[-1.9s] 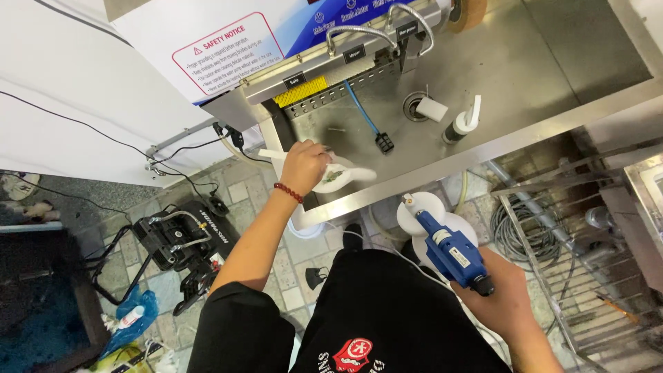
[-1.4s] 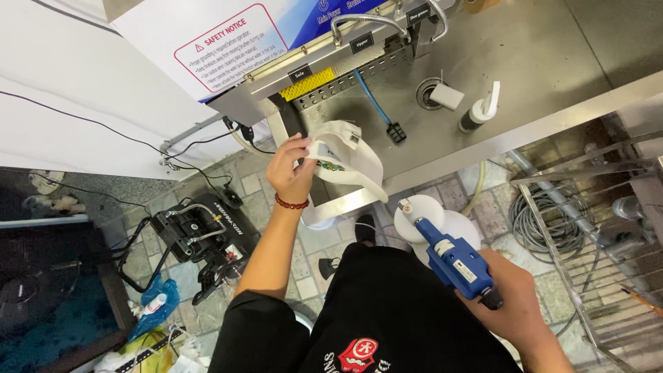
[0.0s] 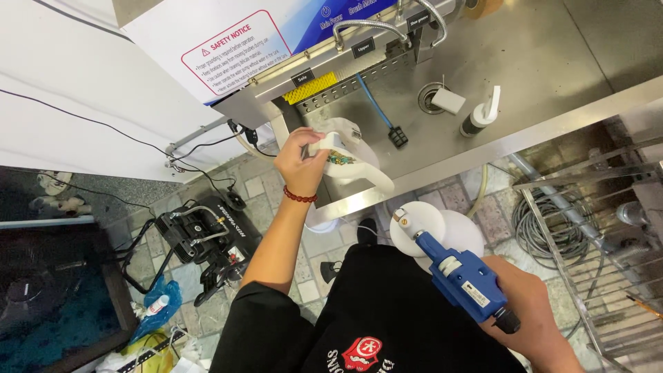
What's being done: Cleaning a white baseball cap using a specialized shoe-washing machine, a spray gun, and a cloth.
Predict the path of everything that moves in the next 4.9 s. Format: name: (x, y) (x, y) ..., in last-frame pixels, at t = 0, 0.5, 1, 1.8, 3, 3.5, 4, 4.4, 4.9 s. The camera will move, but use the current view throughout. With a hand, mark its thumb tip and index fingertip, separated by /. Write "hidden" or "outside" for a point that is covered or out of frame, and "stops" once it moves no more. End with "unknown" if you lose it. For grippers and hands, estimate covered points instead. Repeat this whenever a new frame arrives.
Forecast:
white baseball cap: (350, 157) (355, 158) (353, 160) (350, 143) stops
blue spray gun with white bottle: (456, 271) (453, 270) (453, 270) (451, 266) (445, 260) stops
left hand: (328, 140)/(316, 139) (331, 146)/(321, 138) (332, 149)/(322, 139) (310, 127)/(305, 127) (306, 127)/(303, 130) (303, 129)/(302, 130) (303, 129)/(301, 131) (303, 128)/(301, 130) (310, 129)/(308, 131)
right hand: (475, 303)/(472, 265) (468, 300)/(469, 265) (462, 303)/(462, 265) (468, 296)/(467, 261) (465, 296)/(464, 255) (469, 296)/(465, 256) (464, 293)/(465, 259) (462, 290)/(465, 259) (468, 295)/(463, 257)

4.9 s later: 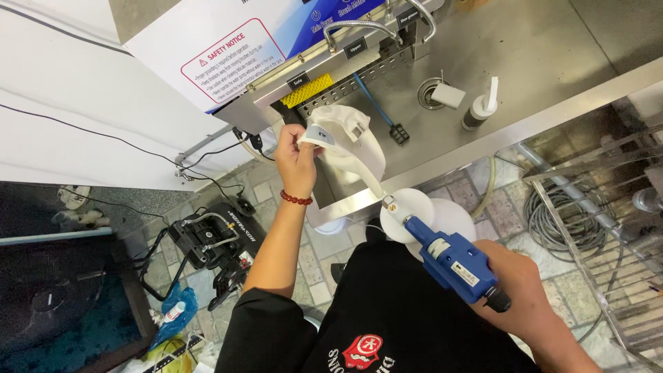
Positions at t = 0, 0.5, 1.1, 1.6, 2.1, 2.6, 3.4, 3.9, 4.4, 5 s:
white baseball cap: (346, 145) (346, 147) (353, 180) (357, 195) (372, 175) (392, 149) (341, 119) (340, 120) (335, 119) (345, 125)
blue spray gun with white bottle: (444, 254) (448, 256) (466, 244) (481, 249) (488, 252) (458, 251) (457, 257) (461, 257) (457, 246) (449, 255)
left hand: (309, 134)/(307, 135) (315, 136)/(311, 140) (337, 154)/(341, 139) (356, 150)/(368, 162) (378, 156)/(377, 157) (355, 147)/(368, 141) (332, 167)/(334, 141) (348, 173)/(338, 145) (357, 166)/(350, 146) (369, 177)/(367, 169)
right hand: (470, 292)/(463, 254) (462, 288)/(461, 257) (471, 284)/(474, 255) (484, 291)/(494, 263) (483, 291)/(495, 271) (468, 288)/(477, 263) (477, 297)/(480, 263) (473, 295)/(481, 267) (469, 287)/(477, 260) (464, 292)/(468, 265)

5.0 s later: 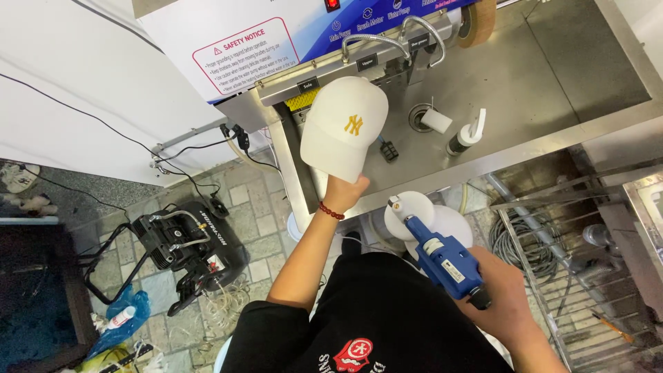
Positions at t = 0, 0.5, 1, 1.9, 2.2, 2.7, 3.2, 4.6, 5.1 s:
white baseball cap: (344, 124) (345, 127) (341, 129) (349, 135) (351, 138) (356, 138) (358, 139) (352, 137) (349, 139)
blue spray gun with white bottle: (440, 253) (459, 239) (466, 241) (446, 259) (456, 248) (462, 243) (440, 244) (437, 240) (434, 241)
left hand: (363, 177)/(362, 170) (360, 180)/(360, 175) (355, 182)/(355, 179) (350, 186)/(350, 175) (349, 187)/(352, 171) (346, 187)/(355, 168) (346, 188)/(355, 164) (344, 193)/(352, 159) (341, 196)/(349, 160)
right hand: (453, 288)/(458, 262) (461, 278)/(473, 250) (468, 275)/(483, 247) (462, 293)/(465, 260) (457, 287)/(466, 253) (462, 281)/(472, 245) (451, 282)/(458, 255) (444, 277)/(453, 250) (442, 278)/(449, 249)

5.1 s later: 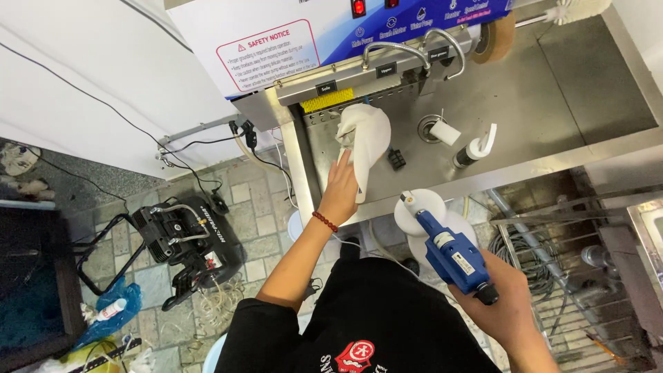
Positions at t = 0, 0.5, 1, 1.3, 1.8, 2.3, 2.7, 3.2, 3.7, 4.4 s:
white baseball cap: (364, 143) (366, 139) (363, 143) (359, 151) (356, 170) (351, 175) (366, 145) (366, 145) (367, 148) (366, 141)
blue spray gun with white bottle: (446, 249) (442, 252) (450, 245) (470, 245) (464, 246) (462, 251) (439, 244) (441, 241) (439, 245) (445, 242)
left hand: (351, 199)/(363, 164) (353, 195)/(363, 156) (353, 199)/(364, 167) (348, 182)/(359, 165) (337, 180)/(339, 175) (328, 191)/(329, 174) (322, 161)/(325, 156) (318, 160)/(320, 153) (317, 158)/(316, 150) (307, 141)/(308, 133)
right hand: (452, 286)/(461, 257) (448, 287)/(456, 267) (458, 287)/(467, 259) (468, 281)/(479, 256) (463, 279)/(471, 261) (462, 281)/(469, 266) (447, 281)/(454, 254) (449, 277)/(455, 248) (450, 279)/(455, 255) (454, 281)/(459, 247)

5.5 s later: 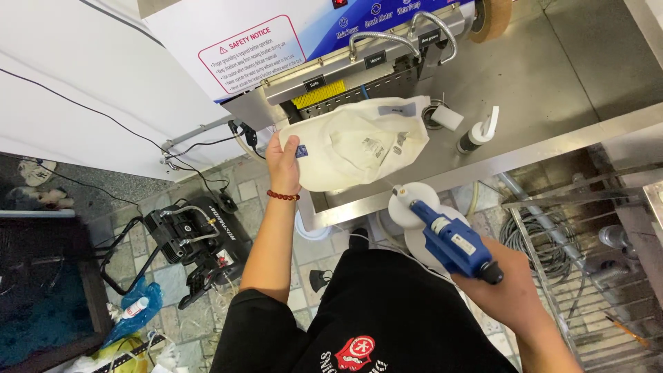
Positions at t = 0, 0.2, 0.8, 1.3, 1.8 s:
white baseball cap: (357, 143) (353, 140) (339, 101) (320, 106) (281, 121)
blue spray gun with white bottle: (444, 234) (448, 235) (448, 254) (497, 211) (535, 111)
left hand: (294, 137)/(294, 130) (295, 134)/(295, 127) (289, 125)/(288, 115) (280, 123)/(278, 113) (248, 149)/(246, 140)
right hand: (454, 272)/(460, 242) (458, 276)/(461, 244) (452, 287)/(458, 263) (475, 247)/(489, 222) (503, 163)/(511, 136)

